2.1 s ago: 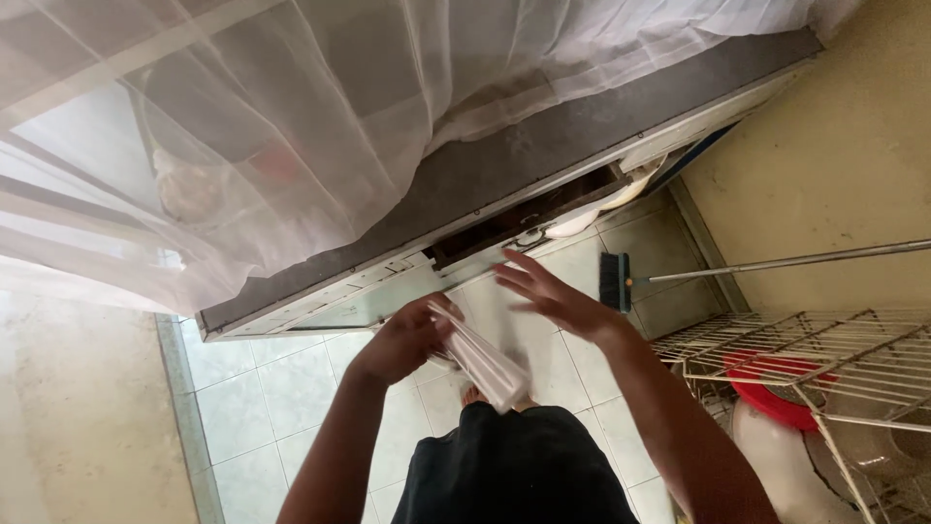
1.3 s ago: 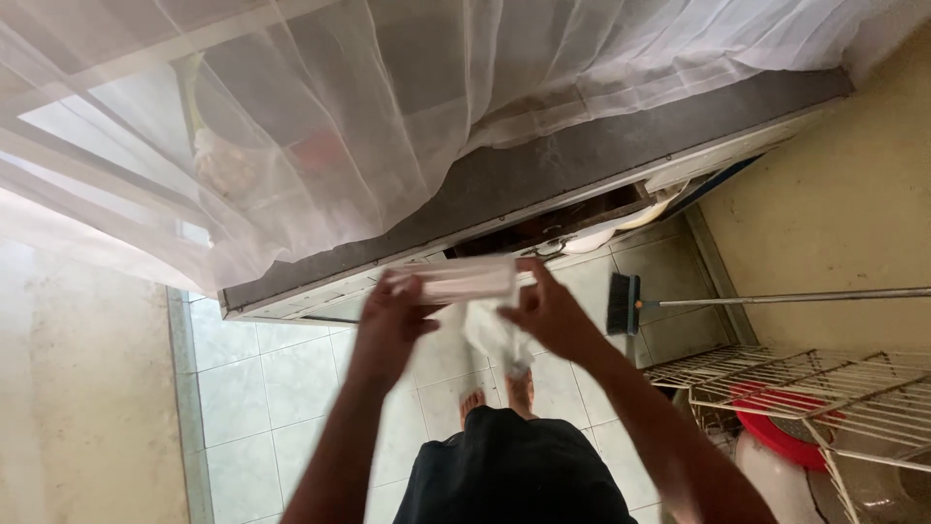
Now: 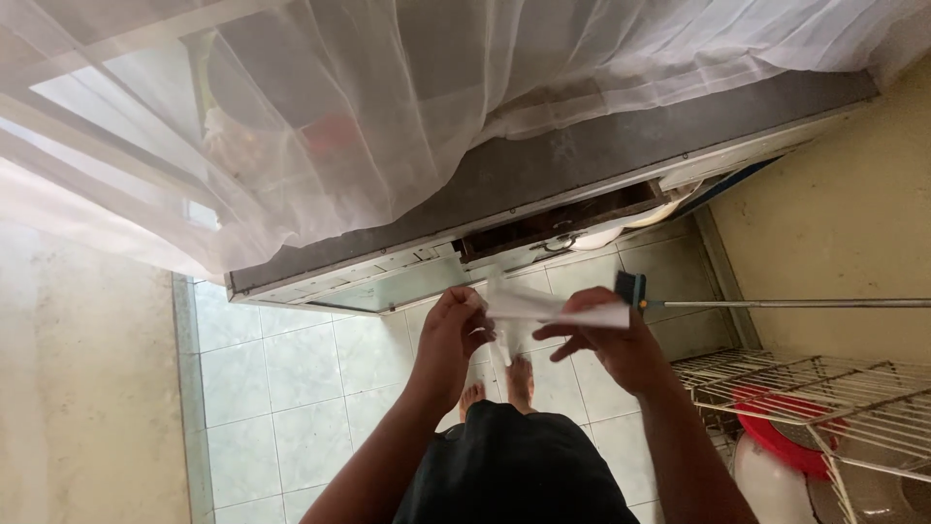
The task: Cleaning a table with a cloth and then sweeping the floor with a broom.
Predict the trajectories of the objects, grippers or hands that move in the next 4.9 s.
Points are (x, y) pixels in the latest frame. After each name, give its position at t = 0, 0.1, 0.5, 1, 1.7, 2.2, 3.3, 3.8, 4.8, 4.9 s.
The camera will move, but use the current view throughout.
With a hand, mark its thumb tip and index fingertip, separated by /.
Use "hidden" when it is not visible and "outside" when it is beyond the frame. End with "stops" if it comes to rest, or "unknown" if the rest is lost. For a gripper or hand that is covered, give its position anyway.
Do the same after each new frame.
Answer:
roll of clear plastic bags: (553, 310) (561, 325) (586, 296) (550, 298) (520, 304) (510, 264) (480, 388) (526, 335) (600, 250) (626, 244)
left hand: (474, 300)/(479, 303) (476, 299)/(481, 299) (487, 315)/(500, 290) (485, 309)/(498, 289) (489, 289)/(496, 273) (510, 329)/(446, 233) (550, 342)/(549, 361) (526, 266)/(539, 279) (536, 260)/(521, 234) (514, 271)/(508, 242)
right hand: (582, 315)/(570, 311) (589, 323)/(570, 323) (623, 281)/(602, 290) (582, 290)/(567, 286) (540, 323)/(532, 275) (563, 278)/(567, 253) (622, 282)/(650, 229) (528, 331)/(525, 319) (599, 265)/(595, 279) (624, 260)/(621, 274)

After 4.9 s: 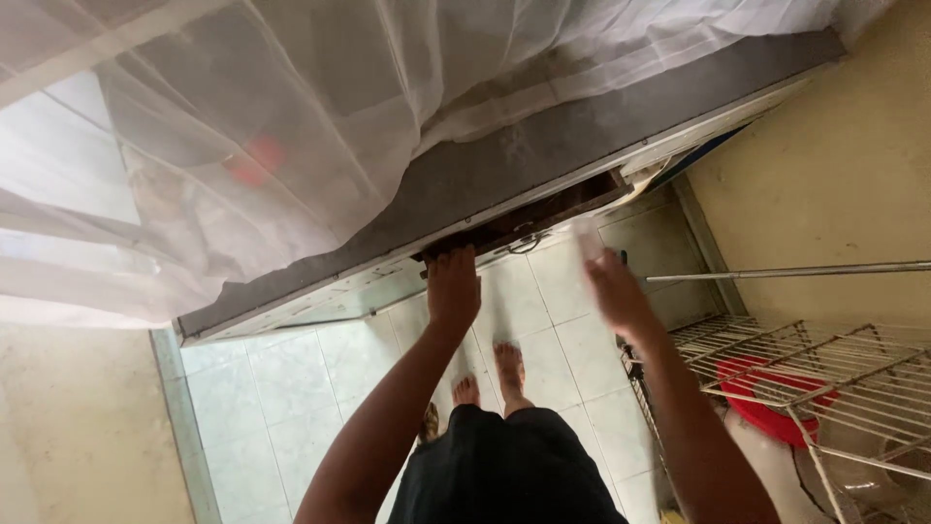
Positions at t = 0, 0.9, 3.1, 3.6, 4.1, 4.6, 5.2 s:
roll of clear plastic bags: (589, 243) (461, 291) hidden hidden hidden hidden hidden
wooden drawer with ring handle: (524, 226) (536, 264) (504, 234) (504, 234) (504, 234) hidden hidden
blue broom with metal handle: (771, 272) (771, 272) (820, 277) (560, 424) outside outside outside
left hand: (478, 278)/(469, 249) (493, 351)/(501, 342) (425, 394)/(383, 403) (395, 422)/(405, 417) (332, 424)/(338, 425) (430, 473)/(437, 460) outside
right hand: (587, 261)/(587, 273) (461, 302)/(466, 294) (778, 261)/(763, 271) (564, 407)/(569, 395) outside outside outside

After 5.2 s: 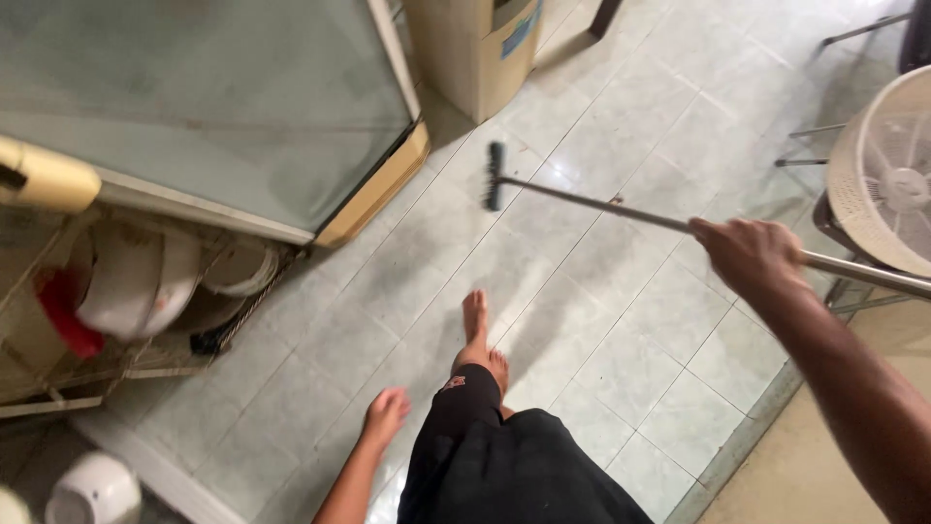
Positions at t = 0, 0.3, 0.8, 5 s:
blue broom with metal handle: (691, 229) (617, 263) (580, 272) outside
left hand: (403, 391)/(408, 391) (446, 213)/(466, 246) (462, 224)/(473, 228) outside
right hand: (711, 238)/(693, 224) (755, 318)/(728, 281) (697, 298)/(690, 336) outside

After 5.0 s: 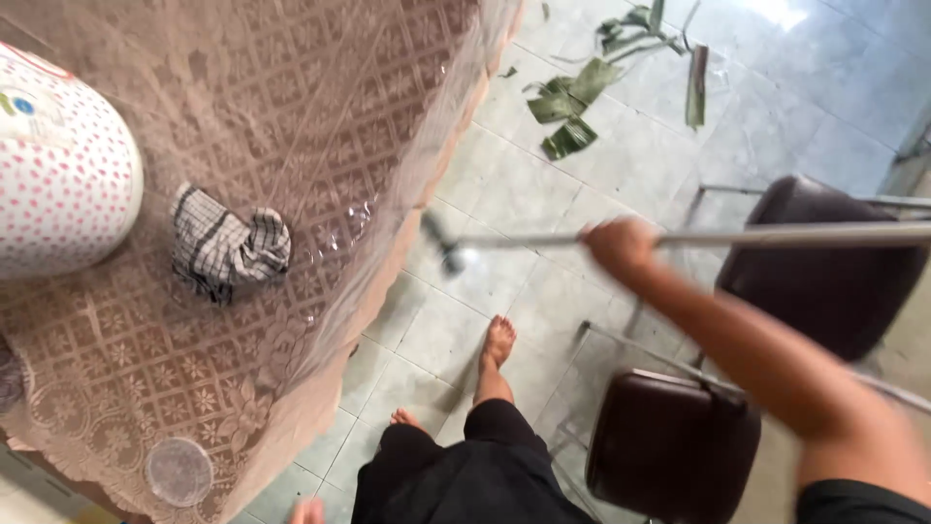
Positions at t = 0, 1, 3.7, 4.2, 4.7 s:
blue broom with metal handle: (655, 239) (628, 294) (653, 53) outside outside
left hand: (333, 491)/(313, 474) (354, 309)/(354, 295) unknown
right hand: (602, 236)/(598, 239) (569, 307)/(571, 317) (611, 41)/(606, 52) outside outside

